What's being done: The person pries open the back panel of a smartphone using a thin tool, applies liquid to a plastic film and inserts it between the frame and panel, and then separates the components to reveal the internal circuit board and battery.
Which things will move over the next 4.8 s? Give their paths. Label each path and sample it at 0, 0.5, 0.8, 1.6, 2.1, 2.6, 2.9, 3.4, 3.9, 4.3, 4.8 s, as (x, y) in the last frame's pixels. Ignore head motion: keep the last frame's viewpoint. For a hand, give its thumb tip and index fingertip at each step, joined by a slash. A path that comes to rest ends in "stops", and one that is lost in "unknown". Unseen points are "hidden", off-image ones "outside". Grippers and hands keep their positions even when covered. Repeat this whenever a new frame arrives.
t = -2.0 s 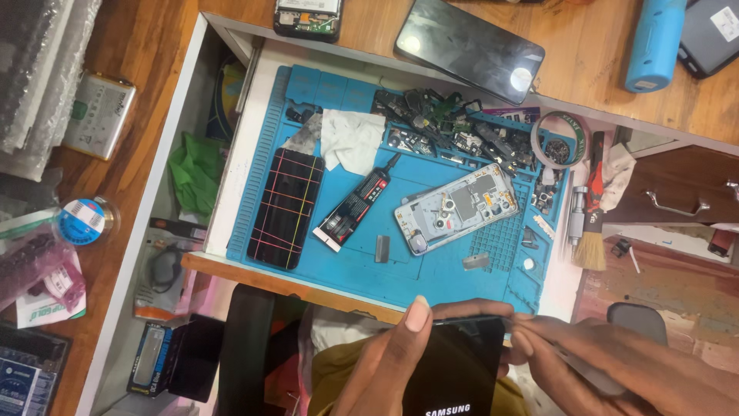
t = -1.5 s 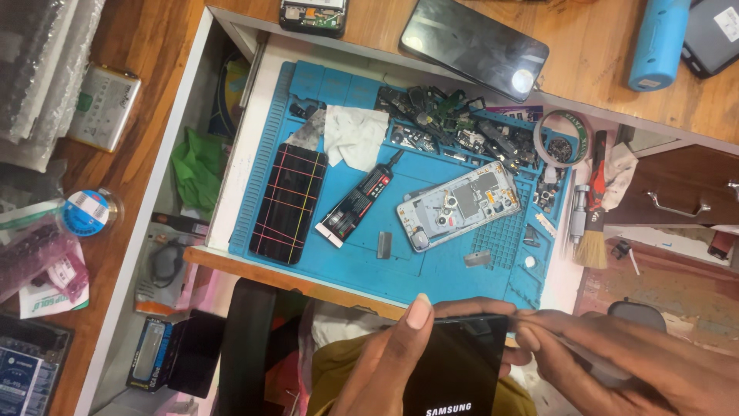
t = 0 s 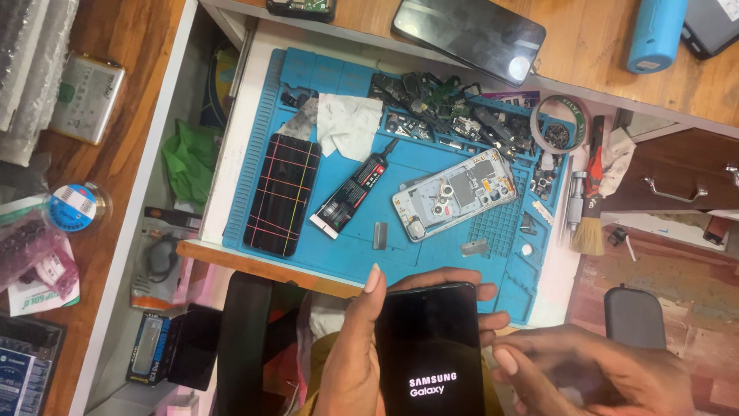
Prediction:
black Samsung Galaxy smartphone: (432, 370) (431, 372) (433, 372) (435, 372) (444, 375) (437, 372) (438, 369) (438, 372) (435, 372) (438, 375) (427, 346)
clear plastic film: (554, 379) (550, 378) (552, 380) (550, 381) (548, 377) (508, 348) (504, 345) (502, 342) (497, 341) (489, 341) (467, 302)
left hand: (370, 262)/(467, 281) (370, 274)/(464, 279) (371, 276)/(466, 279) (372, 276)/(465, 278) (396, 278)/(480, 294) (385, 280)/(470, 286) (391, 273)/(474, 283) (389, 274)/(475, 286) (388, 274)/(474, 291) (392, 280)/(472, 296) (366, 281)/(464, 286)
right hand: (512, 357)/(520, 346) (509, 349)/(516, 339) (513, 348)/(520, 337) (511, 341)/(520, 332) (510, 356)/(502, 328) (512, 331)/(515, 305) (511, 339)/(525, 323) (509, 326)/(522, 319) (510, 325)/(522, 316) (511, 324)/(519, 305) (451, 276)/(452, 254)

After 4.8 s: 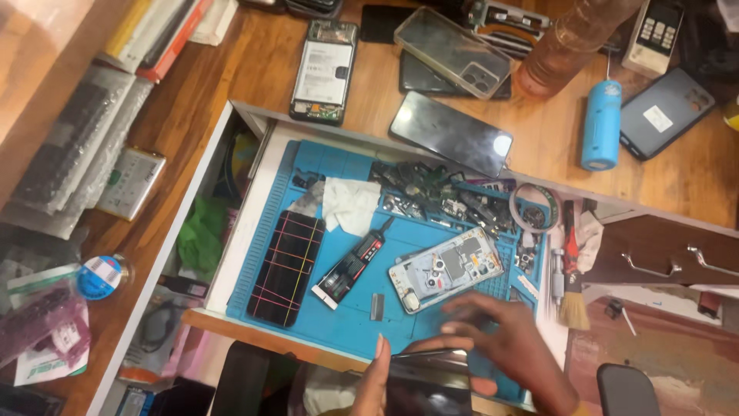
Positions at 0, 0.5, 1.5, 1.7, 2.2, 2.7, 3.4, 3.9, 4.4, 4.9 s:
black Samsung Galaxy smartphone: (428, 393) (433, 387) (459, 402) (458, 407) (457, 410) (459, 410) (468, 406) (464, 403) (452, 403) (458, 403)
clear plastic film: (470, 342) (452, 305) stops
plastic bottle of orange liquid: (572, 40) (576, 32) (606, 351) (601, 357) (603, 376) (593, 355) (609, 364) (597, 159) (560, 119) (560, 119)
left hand: (373, 328)/(461, 336) (373, 319)/(468, 327) (396, 314)/(507, 322) (395, 313)/(496, 310) (390, 319)/(478, 300) (399, 313)/(496, 313) (412, 316)/(515, 343) (410, 311)/(511, 335) (395, 311)/(500, 335) (403, 310)/(504, 338)
right hand: (449, 330)/(449, 308) (570, 30)/outside (603, 279)/(650, 247) (611, 279)/(659, 248) (611, 305)/(656, 272) (630, 297)/(675, 262) (624, 284)/(664, 250) (609, 133)/(641, 106) (590, 123)/(694, 89) (570, 383)/(629, 325)

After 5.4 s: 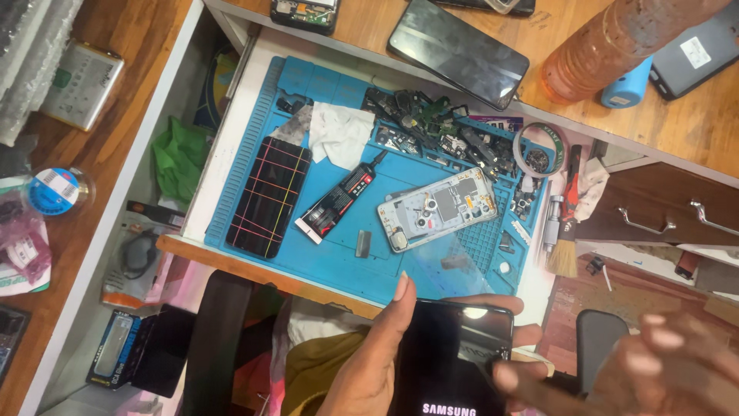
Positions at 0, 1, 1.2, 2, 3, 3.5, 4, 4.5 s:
black Samsung Galaxy smartphone: (453, 376) (462, 380) (467, 379) (471, 381) (465, 369) (455, 370) (432, 377) (429, 376)
left hand: (397, 281)/(501, 308) (413, 286)/(510, 315) (417, 282)/(501, 287) (418, 287)/(507, 301) (409, 278)/(514, 307) (396, 284)/(459, 279) (380, 271)/(480, 311) (374, 265)/(469, 323)
right hand: (565, 379)/(622, 331) (602, 372)/(538, 325) (589, 384)/(528, 328) (551, 378)/(527, 347) outside/(557, 393) (568, 377)/(606, 352) (490, 402)/(509, 309) (488, 409)/(521, 316)

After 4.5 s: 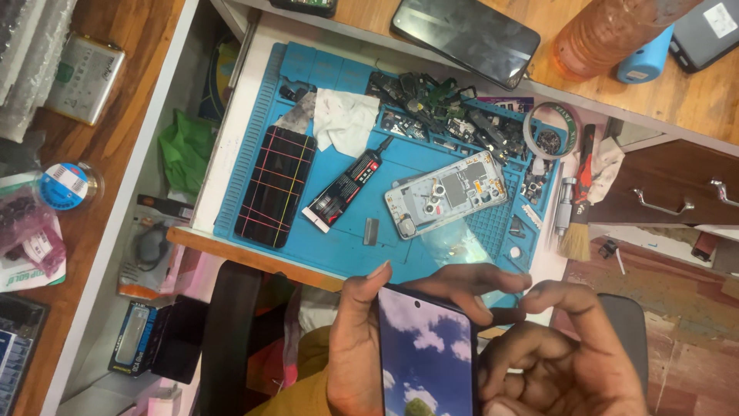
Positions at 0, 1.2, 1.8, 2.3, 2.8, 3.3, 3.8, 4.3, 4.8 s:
black Samsung Galaxy smartphone: (427, 370) (440, 365) (448, 369) (447, 371) (450, 372) (455, 371) (452, 368) (438, 361) (379, 353)
left hand: (371, 256)/(468, 315) (390, 263)/(495, 266) (403, 271)/(498, 264) (402, 269)/(491, 261) (408, 274)/(500, 265) (415, 265)/(510, 275) (413, 269)/(487, 258) (390, 258)/(493, 277) (323, 259)/(418, 256)
right hand: (492, 401)/(526, 307) (541, 378)/(537, 304) (559, 378)/(530, 306) (544, 365)/(532, 301) (547, 379)/(540, 317) (550, 386)/(534, 318) (529, 373)/(537, 304) (556, 328)/(604, 292) (451, 273)/(473, 228)

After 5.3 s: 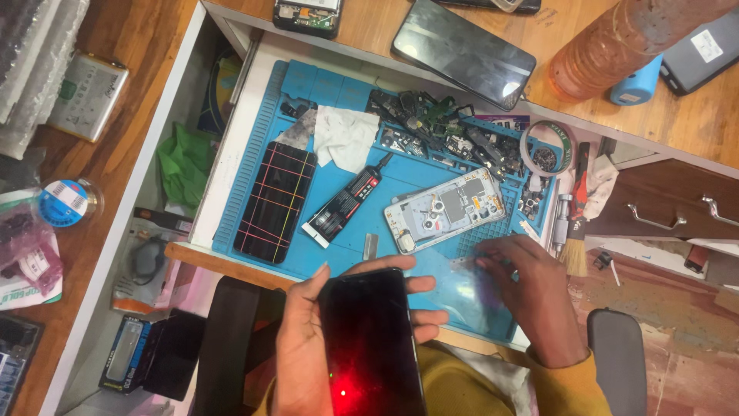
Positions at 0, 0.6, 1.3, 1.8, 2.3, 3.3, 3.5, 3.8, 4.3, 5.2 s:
black Samsung Galaxy smartphone: (372, 356) (349, 353) (439, 366) (437, 368) (433, 367) (449, 377) (455, 381) stops
clear plastic film: (462, 291) (458, 272) stops
thin metal pry tool: hidden hidden hidden hidden hidden (545, 310) (518, 309) (510, 312) (503, 312) (497, 313)
left hand: (313, 261)/(407, 261) (291, 259)/(381, 253) (402, 272)/(503, 305) (401, 275)/(498, 301) (398, 273)/(488, 296) (413, 285)/(492, 286) (420, 282)/(507, 287) (418, 283)/(501, 287) (420, 286)/(496, 284) (426, 289)/(485, 274)
right hand: (483, 262)/(482, 247) (386, 282)/(378, 269) (540, 236)/(542, 226) (541, 240)/(555, 223) (555, 254)/(568, 239) (558, 323)/(560, 294) (534, 315)/(531, 291) (534, 324)/(531, 293) (528, 332)/(522, 310) (561, 376)/(530, 319)

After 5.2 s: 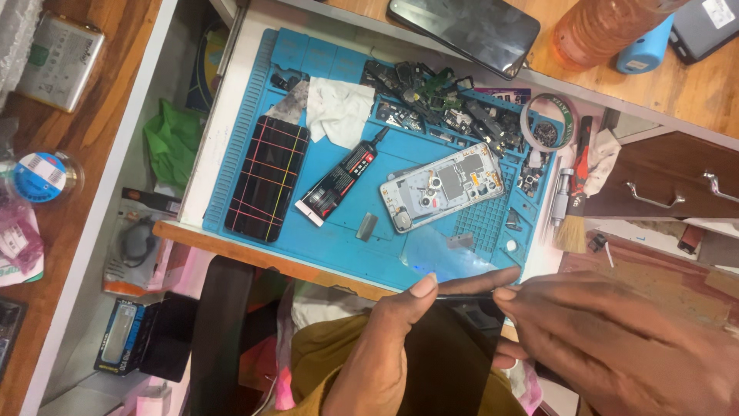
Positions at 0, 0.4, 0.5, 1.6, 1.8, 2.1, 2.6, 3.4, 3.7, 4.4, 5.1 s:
black Samsung Galaxy smartphone: (446, 370) (448, 369) (449, 369) (462, 371) (469, 371) (476, 369) (468, 369) (453, 367) stops
thin metal pry tool: (490, 296) (497, 298) (498, 298) (514, 310) (518, 315) (513, 313) (512, 312) (512, 310) (512, 311) (512, 314) (501, 322)
left hand: (417, 272)/(478, 256) (422, 275)/(490, 275) (424, 274)/(494, 278) (449, 272)/(528, 286) (447, 278)/(514, 292) (464, 290)/(498, 305) (455, 287)/(491, 305) (424, 277)/(474, 302) (424, 282)/(474, 305) (427, 288)/(475, 305) (426, 288)/(471, 303)
right hand: (554, 359)/(524, 301) (528, 370)/(519, 309) (527, 366)/(516, 306) (553, 323)/(534, 307) (558, 332)/(534, 311) (548, 338)/(529, 303) (522, 334)/(523, 300) (528, 328)/(537, 301) (526, 338)/(532, 305) (529, 356)/(533, 321) (557, 356)/(516, 336)

